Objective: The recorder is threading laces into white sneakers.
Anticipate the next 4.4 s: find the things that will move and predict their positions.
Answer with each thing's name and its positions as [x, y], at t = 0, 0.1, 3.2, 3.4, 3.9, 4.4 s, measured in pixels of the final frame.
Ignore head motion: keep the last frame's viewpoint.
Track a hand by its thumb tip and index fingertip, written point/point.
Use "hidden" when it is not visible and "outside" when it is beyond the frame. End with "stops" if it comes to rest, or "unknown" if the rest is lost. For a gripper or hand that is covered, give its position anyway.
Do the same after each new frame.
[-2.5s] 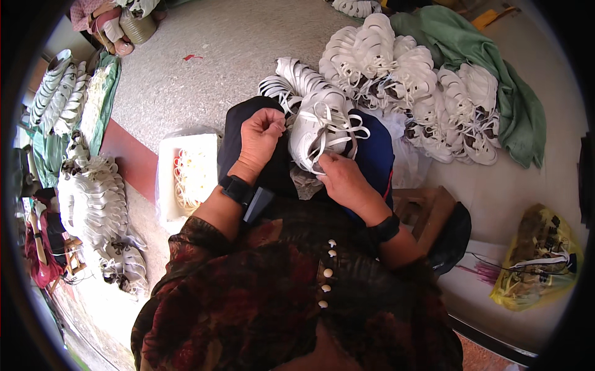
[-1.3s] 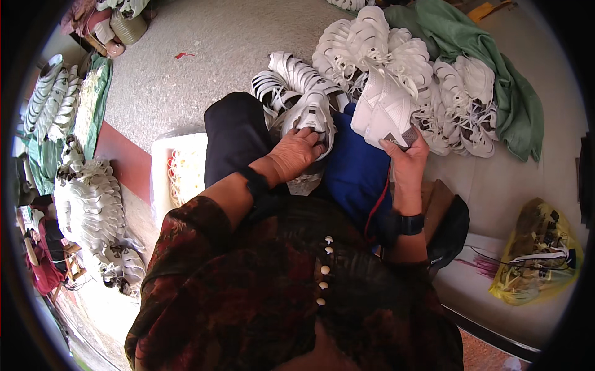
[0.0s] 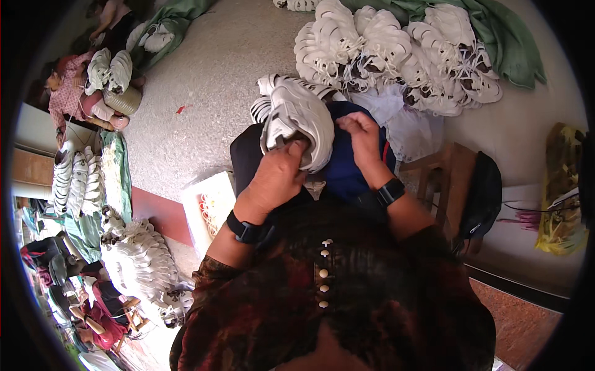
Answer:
white sneaker upper: [297, 125] [300, 135] [299, 134] [299, 134] [299, 134] [306, 146]
flat white shoelace: hidden hidden [287, 166] [279, 163] [305, 157] [302, 135]
left hand: [302, 173]/[303, 147] [305, 179]/[315, 160] [253, 175]/[252, 173] [231, 175]/[230, 174] [309, 165]/[311, 157] [291, 139]/[293, 139]
right hand: [332, 129]/[332, 125] [341, 115]/[341, 115] [322, 159]/[322, 161] [330, 152]/[331, 154] [309, 162]/[311, 162] [312, 136]/[319, 132]

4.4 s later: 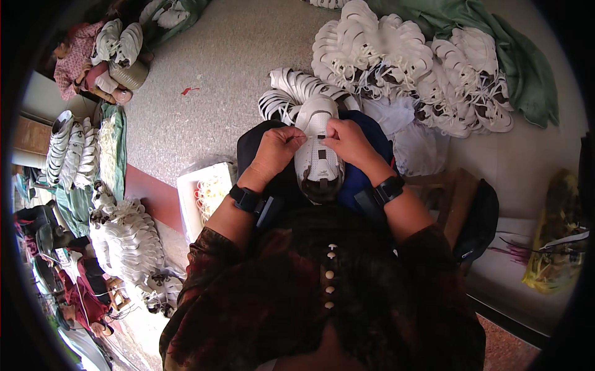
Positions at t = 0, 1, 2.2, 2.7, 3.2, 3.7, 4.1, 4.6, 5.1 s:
flat white shoelace: [314, 137] [320, 135] [321, 133] [318, 134] [325, 134] [318, 132] [286, 146] stops
left hand: [302, 140]/[304, 139] [313, 133]/[313, 131] [314, 135]/[310, 132] [305, 140]/[301, 136] [184, 156]/[185, 156] [131, 227]/[131, 227] [154, 238]/[152, 244] [215, 237]/[211, 242] [223, 186]/[222, 181]
right hand: [324, 140]/[332, 136] [323, 137]/[332, 132] [334, 133]/[335, 131] [341, 135]/[342, 136] [511, 149]/[512, 152] [452, 131]/[456, 138] [339, 129]/[342, 132] [332, 128]/[338, 127] [331, 129]/[336, 131]

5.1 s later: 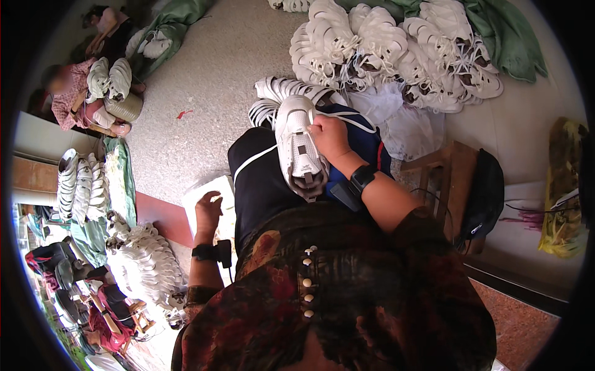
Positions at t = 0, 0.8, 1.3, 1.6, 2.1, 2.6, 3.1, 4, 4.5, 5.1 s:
white sneaker upper: [300, 147] [299, 134] [298, 142] [292, 149] [285, 148] [290, 148] [293, 146] [290, 144] [295, 154] [297, 154]
flat white shoelace: [273, 148] [290, 132] [286, 141] [277, 142] [276, 137] [287, 132] [294, 131] [297, 130] [335, 122] [335, 140]
left hand: [222, 199]/[220, 195] [307, 140]/[302, 140] [312, 197]/[308, 197] [233, 154]/[237, 150] [277, 135]/[277, 135] [284, 135]/[283, 133] [293, 134]/[288, 135] [292, 144]/[293, 140] [289, 148]/[285, 147] [316, 180]/[326, 175]
right hand: [311, 127]/[316, 128] [314, 141]/[310, 137] [313, 139]/[316, 137] [299, 144]/[294, 139] [300, 155]/[301, 151] [301, 146]/[298, 134] [306, 135]/[303, 132] [298, 143]/[300, 142] [412, 98]/[397, 113] [406, 104]/[401, 115]

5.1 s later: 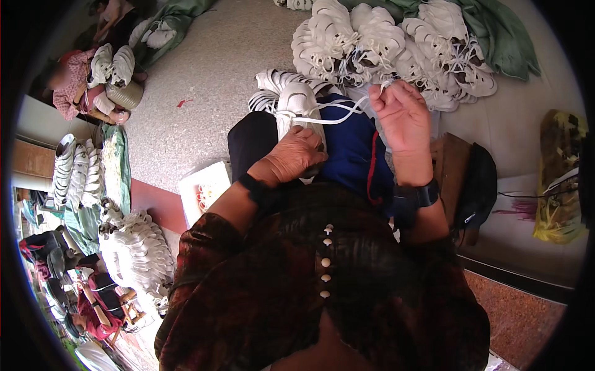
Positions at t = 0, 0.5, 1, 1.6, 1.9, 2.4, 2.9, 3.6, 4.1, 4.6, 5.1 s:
white sneaker upper: [299, 125] [285, 132] [285, 132] [285, 132] [285, 132] [285, 132] [280, 142] [281, 123] [281, 110] [283, 112] [276, 116]
flat white shoelace: [335, 117] [327, 109] [301, 106] [306, 128] [304, 131] [312, 121] [371, 68] [288, 138] [285, 138] [282, 136] [280, 136]
left hand: [314, 163]/[324, 158] [319, 149]/[320, 146] [304, 110]/[303, 111] [303, 125]/[306, 122] [302, 125]/[304, 120] [306, 146]/[307, 135] [286, 130]/[284, 124] [322, 149]/[321, 148] [322, 152]/[316, 153] [323, 151]/[317, 151] [321, 158]/[314, 155]
right hand: [400, 86]/[396, 96] [361, 97]/[357, 97] [310, 113]/[305, 113] [309, 133]/[313, 142] [308, 135]/[311, 143] [319, 107]/[324, 115] unknown

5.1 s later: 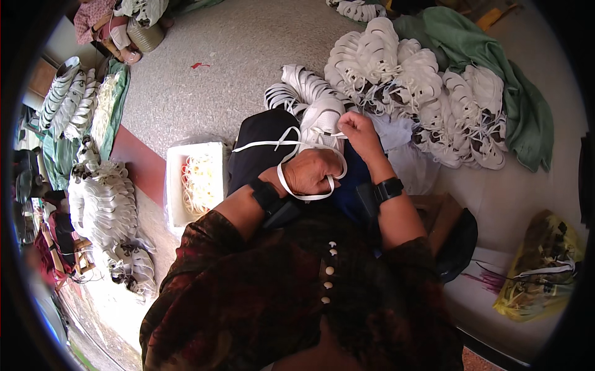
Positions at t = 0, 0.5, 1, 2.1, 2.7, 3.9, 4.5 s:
white sneaker upper: [322, 134] [321, 145] [324, 143] [321, 143] [319, 146] [327, 146] [324, 137]
flat white shoelace: [299, 144] [314, 149] [318, 146] [319, 146] [320, 146] [341, 177] [373, 149]
left hand: [335, 183]/[330, 177] [310, 129]/[304, 137] [319, 128]/[319, 127] [310, 123]/[315, 121] [308, 127]/[302, 130] [325, 188]/[324, 202] [325, 164]/[338, 154]
right hand: [337, 124]/[340, 125] [342, 131]/[339, 133] [340, 134]/[338, 137] [335, 136]/[337, 141] [336, 133]/[336, 138] [357, 162]/[355, 170] [471, 182]/[461, 181]

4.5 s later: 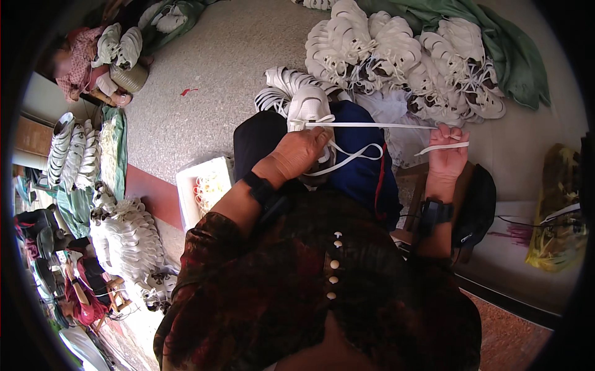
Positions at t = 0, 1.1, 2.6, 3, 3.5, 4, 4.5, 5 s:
flat white shoelace: [363, 125] [311, 127] [314, 118] [311, 119] [315, 117] [323, 124] [311, 118] [309, 120]
left hand: [318, 151]/[328, 138] [152, 172]/[158, 179] [299, 124]/[294, 123] [254, 130]/[256, 129] [148, 187]/[148, 190] [179, 195]/[177, 202] [291, 125]/[291, 125] [294, 128]/[292, 130]
right hand: [471, 134]/[459, 135] [446, 139]/[446, 137] [333, 120]/[336, 120] [358, 117]/[362, 117] [492, 129]/[493, 131] [429, 123]/[433, 128] [325, 118]/[330, 120] [326, 119]/[330, 119]

